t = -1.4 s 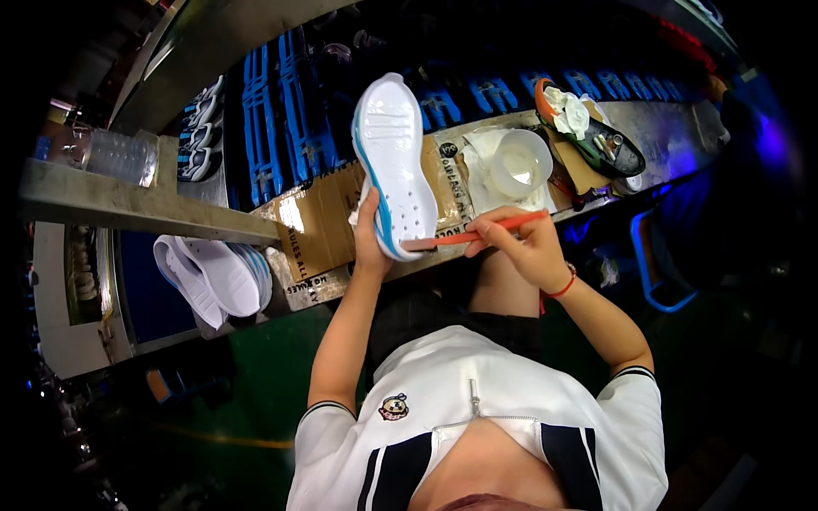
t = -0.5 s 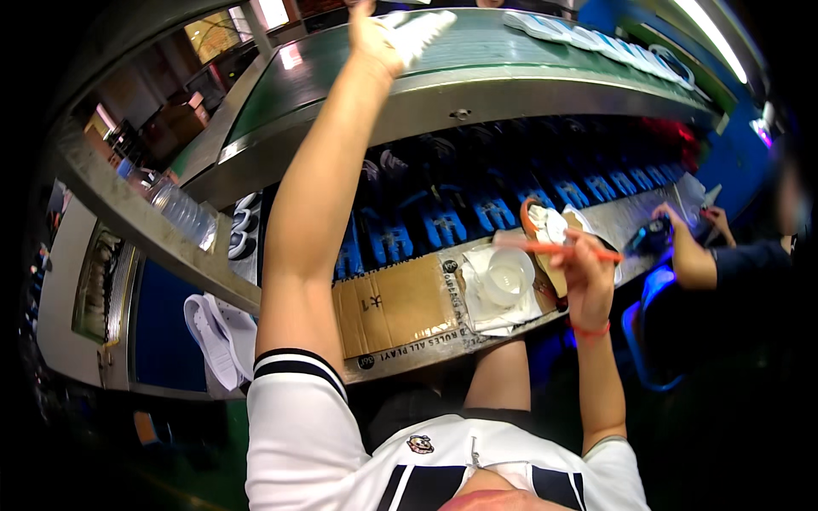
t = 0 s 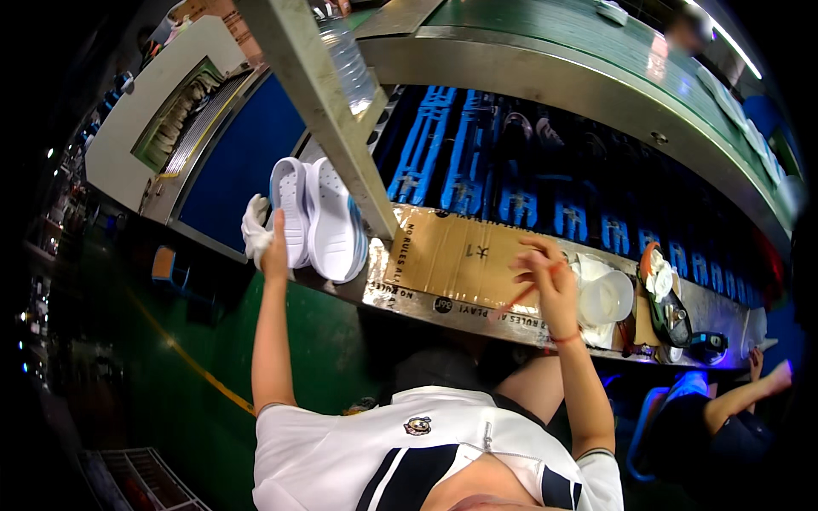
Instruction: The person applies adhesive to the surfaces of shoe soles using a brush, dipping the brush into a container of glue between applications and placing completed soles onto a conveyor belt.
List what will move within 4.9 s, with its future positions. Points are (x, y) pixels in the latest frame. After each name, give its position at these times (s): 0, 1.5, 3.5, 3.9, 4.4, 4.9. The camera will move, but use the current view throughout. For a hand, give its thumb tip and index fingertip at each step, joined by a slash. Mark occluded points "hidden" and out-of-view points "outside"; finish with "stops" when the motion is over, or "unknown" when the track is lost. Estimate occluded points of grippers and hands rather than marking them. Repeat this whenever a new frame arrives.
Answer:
orange-handled brush: (527, 293) (566, 371) (639, 282) (619, 273) (601, 232) (637, 232)
stack of white shoe soles: (332, 222) (540, 281) (547, 284) stops
white and blue shoe sole: (290, 212) (494, 266) (522, 251) (532, 263) (516, 295) (511, 284)
left hand: (279, 210)/(259, 200) (490, 296)/(473, 273) (499, 258)/(524, 261) (508, 274)/(527, 274) (494, 259)/(532, 295) (479, 248)/(527, 283)
right hand: (534, 254)/(523, 245) (551, 317)/(555, 300) (665, 281)/(647, 277) (638, 265)/(623, 266) (608, 233)/(598, 229) (645, 220)/(633, 224)

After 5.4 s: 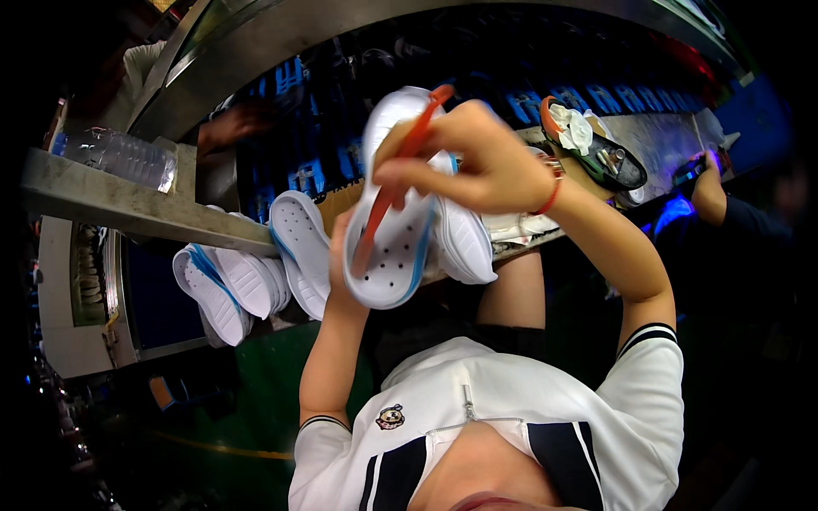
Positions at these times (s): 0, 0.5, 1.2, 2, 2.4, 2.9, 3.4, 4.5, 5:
orange-handled brush: (395, 172) (441, 156) (460, 143) (567, 197) (572, 175) (550, 168) (541, 147) (442, 171) (405, 187)
white and blue shoe sole: (392, 204) (344, 223) (336, 226) hidden hidden hidden hidden hidden hidden
white and blue shoe sole: (302, 250) (302, 250) (302, 250) (302, 250) (315, 257) (363, 189) (447, 187) (441, 230) (436, 221)
left hand: (349, 212)/(388, 191) (381, 237)/(362, 197) (391, 205)/(344, 163) (335, 161)/(350, 123) (296, 229)/(305, 215) (313, 218)/(362, 184) (408, 189)/(440, 183) (406, 204)/(453, 215) (391, 194)/(451, 201)
right hand: (400, 180)/(389, 178) (453, 152)/(441, 147) (480, 129)/(465, 131) (592, 191)/(574, 184) (582, 170)/(574, 167) (558, 159)/(555, 163) (563, 137)/(546, 140) (444, 179)/(436, 178) (407, 183)/(403, 179)

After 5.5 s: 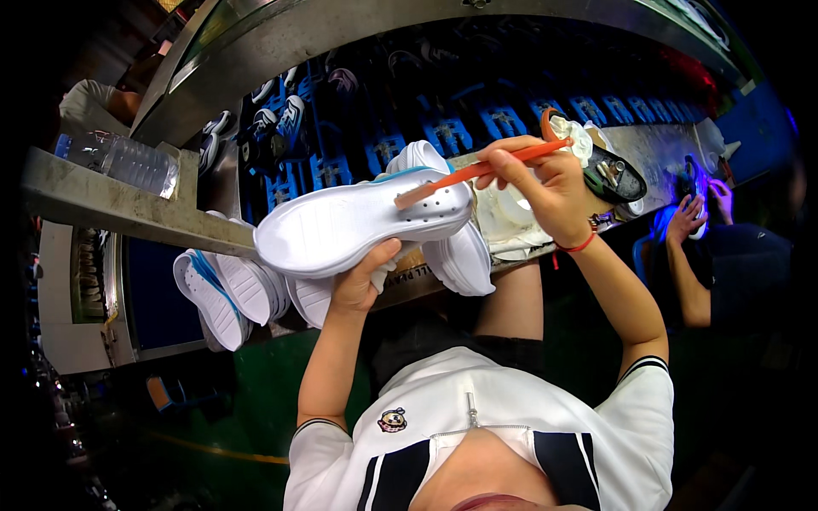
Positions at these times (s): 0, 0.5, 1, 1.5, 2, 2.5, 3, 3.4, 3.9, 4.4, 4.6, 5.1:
orange-handled brush: (481, 169) (453, 217) (484, 172) (576, 197) (572, 192) (544, 174) (553, 159) (526, 170) (541, 108) (458, 155) (436, 182) (421, 162)
white and blue shoe sole: (362, 224) (347, 238) (343, 237) hidden hidden hidden hidden hidden hidden hidden hidden hidden
white and blue shoe sole: (311, 294) (311, 294) (311, 294) (311, 294) (322, 266) (351, 198) (440, 194) (444, 193) (447, 237) (436, 243) (435, 243) (432, 236)
left hand: (384, 246)/(366, 206) (388, 233)/(350, 197) (369, 214)/(330, 179) (293, 43)/(300, 20) (296, 261)/(310, 231) (312, 218)/(339, 188) (396, 201)/(427, 192) (409, 201)/(436, 194) (400, 214)/(460, 227) (393, 211)/(456, 232) (392, 207)/(442, 215) (396, 207)/(458, 219)
right hand: (498, 158)/(483, 158) (469, 217)/(457, 213) (526, 144)/(502, 147) (606, 187)/(585, 184) (583, 186)/(573, 185) (550, 165)/(549, 169) (577, 148)/(560, 151) (542, 153)/(529, 160) (552, 99)/(539, 97) (458, 158)/(451, 158) (434, 180)/(428, 182) (402, 171)/(403, 167)

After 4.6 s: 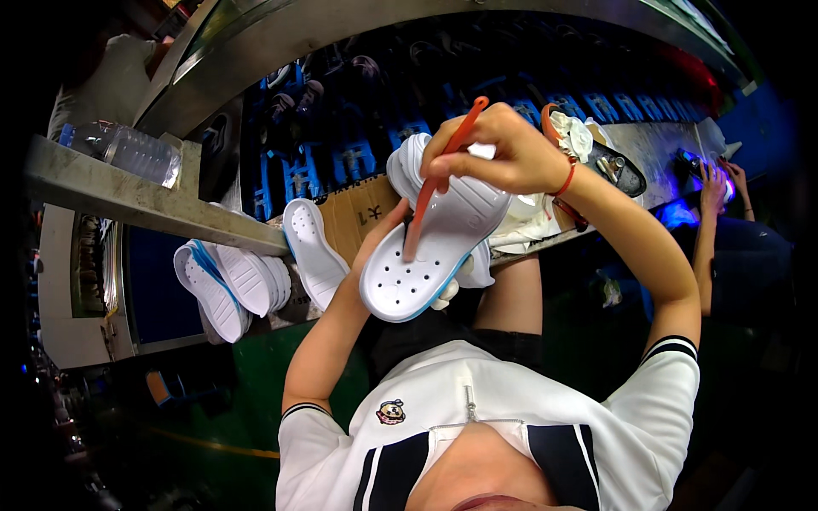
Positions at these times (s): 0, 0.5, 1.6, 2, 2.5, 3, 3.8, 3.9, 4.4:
orange-handled brush: (436, 171) (421, 151) (473, 164) (489, 151) (465, 214) (571, 205) (546, 166) (546, 167) (570, 157)
white and blue shoe sole: (435, 234) (431, 225) (361, 213) (343, 225) (338, 211) hidden hidden hidden hidden
white and blue shoe sole: (316, 253) (316, 253) (316, 253) (316, 253) (316, 253) (316, 253) (318, 188) (336, 197) (428, 186)
left hand: (392, 199)/(441, 207) (396, 197)/(457, 210) (384, 233)/(364, 194) (381, 230)/(344, 194) (378, 182)/(349, 151) (316, 49)/(324, 21) (324, 226)/(313, 194) (329, 227)/(326, 197) (394, 194)/(427, 185)
right hand: (434, 170)/(428, 172) (402, 159)/(403, 156) (491, 158)/(477, 152) (499, 150)/(492, 150) (506, 203)/(486, 192) (598, 201)/(580, 195) (553, 156)/(552, 160) (551, 158)/(550, 162) (587, 149)/(572, 151)

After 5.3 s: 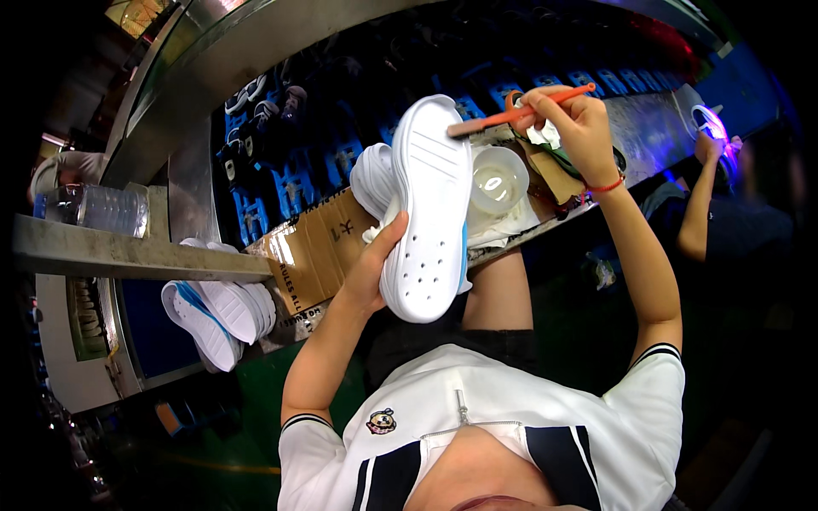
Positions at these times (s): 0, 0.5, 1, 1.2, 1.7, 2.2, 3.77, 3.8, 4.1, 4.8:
orange-handled brush: (520, 111) (449, 137) (415, 134) (362, 225) (506, 104) (430, 168) (562, 198) (562, 197) (558, 193) (518, 160)
white and blue shoe sole: (428, 210) (427, 234) (428, 231) (429, 238) (406, 229) (339, 230) hidden hidden hidden hidden
white and blue shoe sole: (419, 222) (419, 222) (419, 222) (419, 222) (419, 222) (419, 222) (419, 222) (419, 222) (430, 235) (328, 220)
left hand: (384, 213)/(421, 208) (377, 211)/(436, 221) (377, 202)/(436, 205) (375, 197)/(434, 196) (355, 236)/(418, 225) (369, 251)/(346, 211) (376, 189)/(431, 139) (373, 205)/(433, 159) (381, 222)/(422, 198) (298, 257)/(311, 224)
right hand: (532, 98)/(522, 103) (458, 132)/(450, 136) (398, 140)/(403, 140) (364, 226)/(362, 216) (519, 82)/(505, 91) (448, 160)/(436, 155) (588, 189)/(569, 188) (588, 190)/(569, 188) (584, 187)/(567, 185) (521, 150)/(521, 153)

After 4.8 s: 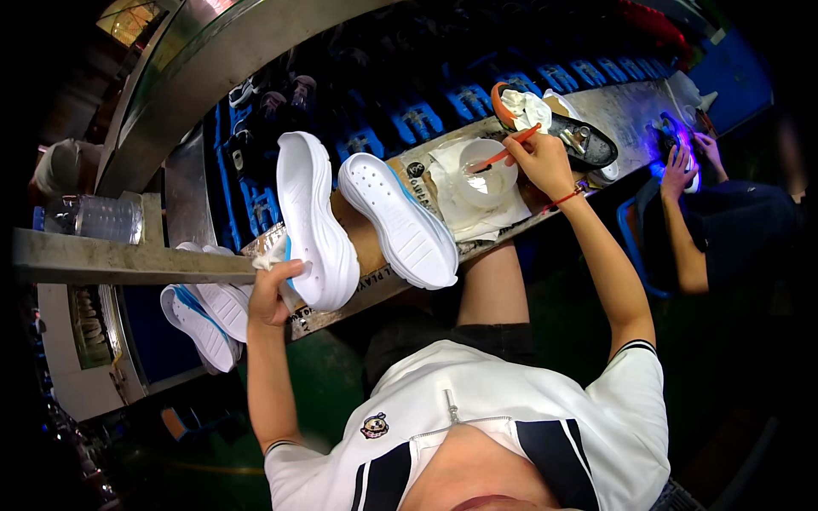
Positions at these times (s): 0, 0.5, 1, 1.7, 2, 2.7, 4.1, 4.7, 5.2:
orange-handled brush: (506, 152) (481, 133) (423, 152) (442, 188) (414, 221) (416, 108) (493, 29) (550, 171) (507, 147)
white and blue shoe sole: (314, 220) (388, 236) (393, 243) (359, 210) (319, 205) (347, 240) (317, 157) hidden hidden
white and blue shoe sole: (397, 220) (397, 220) (397, 220) (397, 220) (397, 220) (397, 220) (397, 220) (412, 230) (335, 187)
left hand: (288, 257)/(301, 224) (329, 258)/(384, 243) (330, 244)/(405, 239) (315, 246)/(353, 222) (291, 240)/(318, 213) (297, 275)/(367, 242) (225, 173)/(274, 127) (354, 222)/(413, 191) (331, 223)/(319, 192)
right hand: (508, 142)/(509, 145) (504, 119)/(488, 126) (436, 141)/(429, 149) (457, 186)/(447, 180) (428, 224)/(419, 218) (425, 93)/(415, 100) (523, 38)/(498, 28) (575, 165)/(557, 162) (511, 138)/(510, 141)

